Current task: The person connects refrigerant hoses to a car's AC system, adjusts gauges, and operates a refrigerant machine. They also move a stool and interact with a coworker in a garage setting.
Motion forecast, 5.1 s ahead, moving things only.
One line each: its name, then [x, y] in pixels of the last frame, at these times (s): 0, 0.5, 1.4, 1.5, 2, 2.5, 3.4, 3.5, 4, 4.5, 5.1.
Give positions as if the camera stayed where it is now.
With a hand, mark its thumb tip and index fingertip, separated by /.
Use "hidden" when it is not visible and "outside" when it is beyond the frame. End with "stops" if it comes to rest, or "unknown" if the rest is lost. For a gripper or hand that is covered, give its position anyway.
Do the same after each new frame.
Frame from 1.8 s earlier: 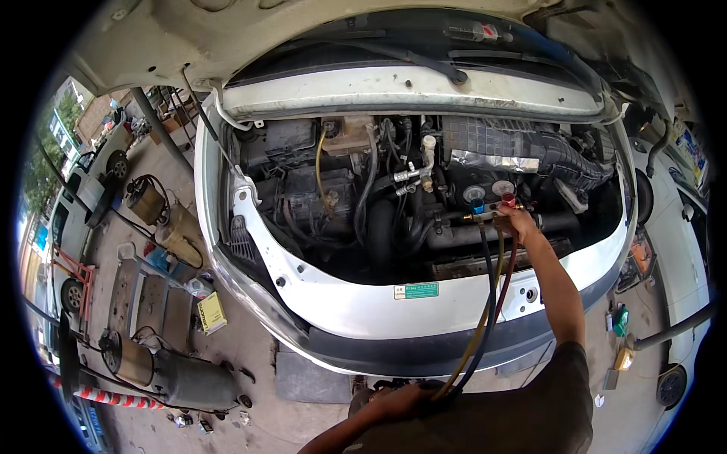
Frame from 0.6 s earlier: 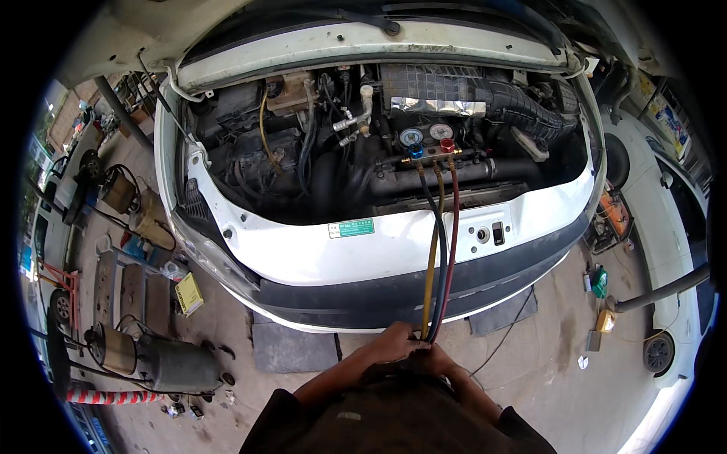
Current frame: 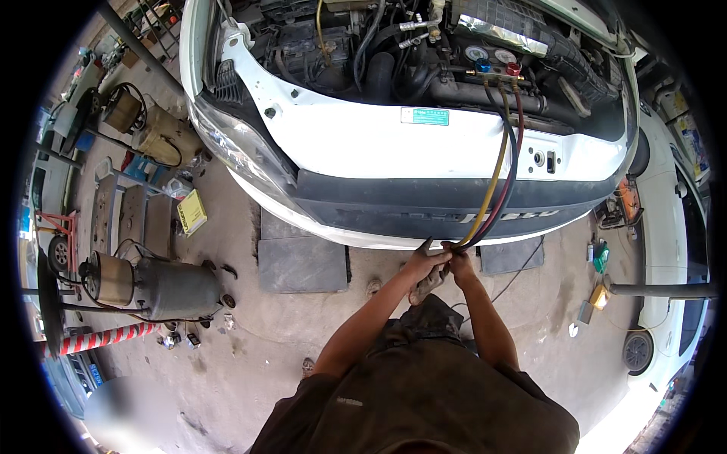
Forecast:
yellow refrigerant hose: [491, 191] [473, 202] [464, 191] [455, 193] [478, 187] [495, 202] stops
red refrigerant hose: [508, 193] [491, 203] [490, 189] [482, 191] [497, 193] [512, 203] stops
blue refrigerant hose: [503, 191] [486, 204] [475, 188] [466, 190] [486, 188] [504, 202] stops
left hand: [448, 253]/[440, 248] [471, 255]/[462, 253] [465, 242]/[458, 244] [455, 244]/[445, 243] [493, 277]/[486, 271] [500, 276]/[501, 268] [486, 286]/[489, 275] [480, 287]/[483, 277] [488, 318]/[493, 311] [525, 301]/[527, 294] [560, 293]/[560, 285]
right hand: [445, 246]/[442, 247] [456, 258]/[453, 250] [487, 271]/[473, 265] [493, 270]/[479, 263] [487, 286]/[488, 281] [482, 288]/[480, 281] [469, 248]/[459, 245] [467, 245]/[457, 243] [496, 256]/[469, 257] [542, 241]/[517, 229] [529, 238]/[512, 232]

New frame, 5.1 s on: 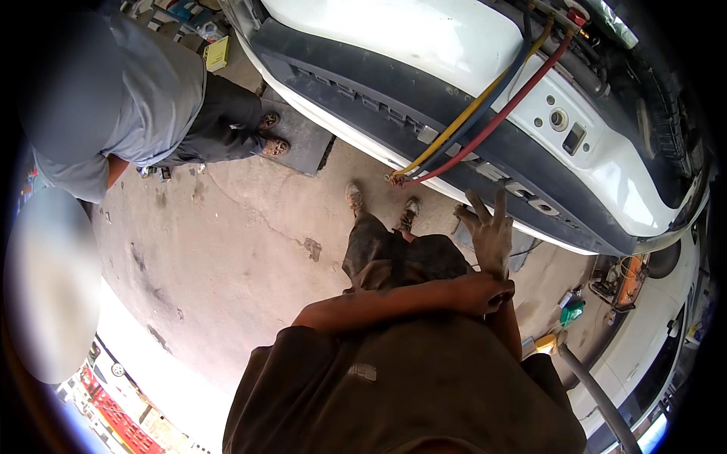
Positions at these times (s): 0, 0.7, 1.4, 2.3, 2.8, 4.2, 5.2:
yellow refrigerant hose: [460, 123] [473, 120] [477, 262] [605, 261] [650, 180] [467, 216] [487, 203]
red refrigerant hose: [491, 127] [497, 119] [513, 109] [513, 109] [513, 109] [462, 146] [499, 202]
blue refrigerant hose: [471, 123] [486, 116] [507, 104] [507, 104] [507, 104] [454, 143] [490, 194]
left hand: [499, 305]/[504, 296] [412, 176]/[422, 181] [433, 243]/[422, 230] [416, 176]/[482, 148] [545, 205]/[556, 175] [239, 262]/[251, 251] [298, 215]/[301, 206]
right hand: [502, 213]/[487, 195] [469, 252]/[466, 258] [417, 161]/[404, 167] [439, 295]/[413, 256] [538, 240]/[538, 178] [397, 184]/[390, 182] [432, 189]/[411, 199]

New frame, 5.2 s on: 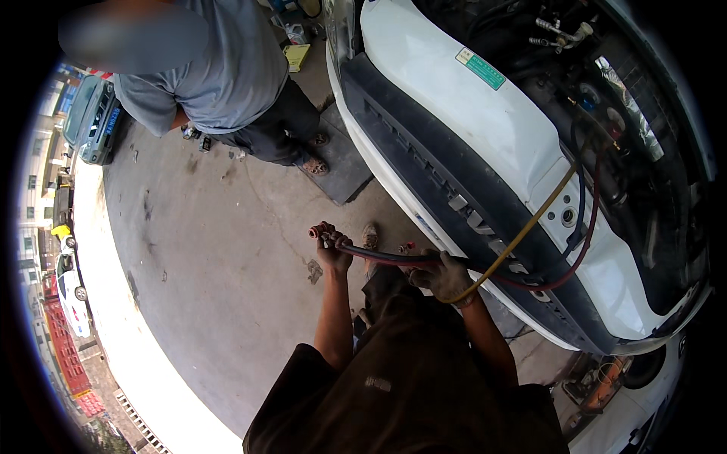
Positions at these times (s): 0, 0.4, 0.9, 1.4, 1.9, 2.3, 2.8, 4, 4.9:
yellow refrigerant hose: [488, 272] [511, 263] [523, 236] [558, 282] [558, 282] [558, 282] [522, 264] [570, 181] [570, 181]
red refrigerant hose: [500, 280] [495, 292] [530, 284] [486, 247] [488, 282] [564, 288] [606, 333] [491, 49] [481, 21]
blue refrigerant hose: [494, 271] [496, 287] [527, 278] [485, 241] [489, 274] [568, 275] [609, 327] [515, 78] [499, 47]
left hand: [319, 234]/[326, 227] [316, 213]/[336, 218] [218, 190]/[233, 183] [245, 121]/[268, 134] [300, 181]/[307, 188] [396, 221]/[400, 223] [464, 283]/[464, 282] [566, 70]/[595, 112] [453, 44]/[449, 24]
right hand: [445, 252]/[425, 254] [469, 272]/[462, 277] [476, 286]/[471, 271] [468, 272]/[473, 247] [543, 297]/[530, 292] [625, 323]/[612, 324] [664, 313]/[661, 317] [508, 343]/[494, 324] [472, 46]/[468, 44]

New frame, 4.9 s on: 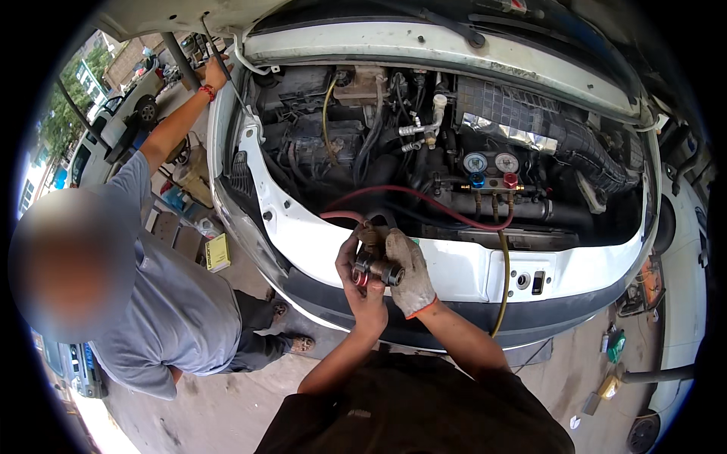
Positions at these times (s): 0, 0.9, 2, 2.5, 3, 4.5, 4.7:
red refrigerant hose: [363, 192] [353, 159] [334, 167] [336, 167] [343, 167] [344, 180] [342, 183]
blue refrigerant hose: [392, 208] [435, 224] [476, 204] [476, 211] [470, 202] [452, 148] [446, 138]
left hand: [376, 285]/[351, 238] [398, 225]/[397, 202] [326, 229]/[316, 221] [326, 228]/[317, 223] [323, 232]/[313, 228] [315, 243]/[308, 240] [314, 243]/[307, 240]
right hand: [381, 249]/[375, 243] [481, 116]/[477, 130] [415, 117]/[432, 114] [430, 127]/[425, 105] [422, 128]/[421, 109] [410, 127]/[422, 126] [409, 128]/[419, 128]

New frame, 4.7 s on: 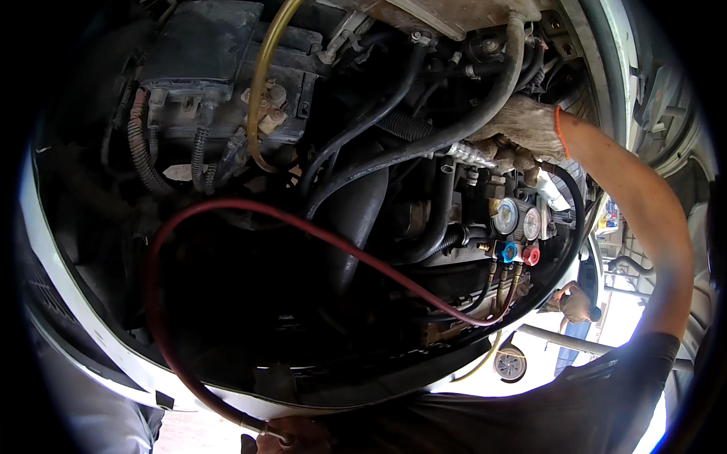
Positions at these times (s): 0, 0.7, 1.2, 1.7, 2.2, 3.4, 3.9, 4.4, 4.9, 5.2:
red refrigerant hose: [284, 216] [271, 210] [281, 212] [278, 220] [350, 284] [382, 305] [382, 316] [375, 311] [363, 312] [384, 315]
blue refrigerant hose: [562, 267] [557, 275] [558, 282] [552, 281] [503, 286] [470, 274] [446, 286] [459, 271] [463, 262] [468, 251]
left hand: outside/[317, 450] outside outside/[313, 449] outside [332, 444]/[297, 421] [313, 408]/[287, 392] [309, 396]/[288, 388] [304, 385]/[286, 381] [301, 379]/[286, 377] [307, 380]/[294, 382]
right hand: [466, 133]/[490, 152] [491, 125]/[466, 114] [487, 144]/[486, 144] [487, 134]/[477, 130] [516, 152]/[526, 159] [482, 100]/[483, 98] [474, 95]/[481, 85] [478, 106]/[482, 96] [472, 89]/[478, 83] [479, 98]/[473, 92]

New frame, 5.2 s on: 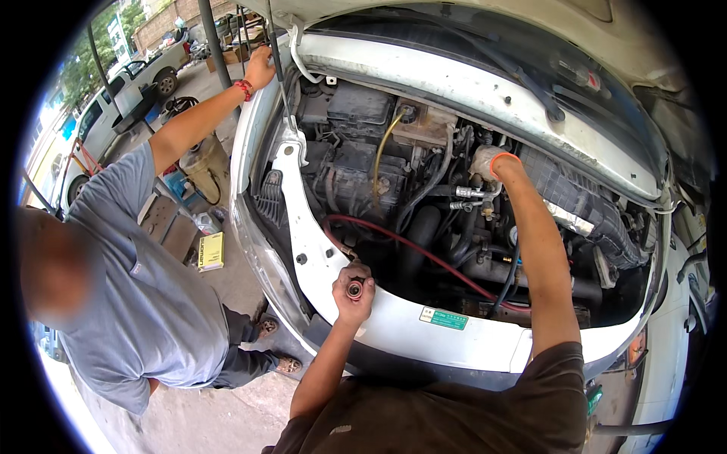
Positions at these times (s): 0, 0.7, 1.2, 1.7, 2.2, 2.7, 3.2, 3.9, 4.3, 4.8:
red refrigerant hose: [407, 243] [398, 241] [398, 240] [398, 242] [398, 242] [395, 242] stops
right hand: [478, 171]/[478, 170] [477, 175]/[481, 173] [470, 170]/[481, 166] [462, 163]/[475, 161] [469, 169]/[479, 165] [476, 175]/[478, 171] [463, 164]/[478, 161] [470, 165]/[478, 163] stops

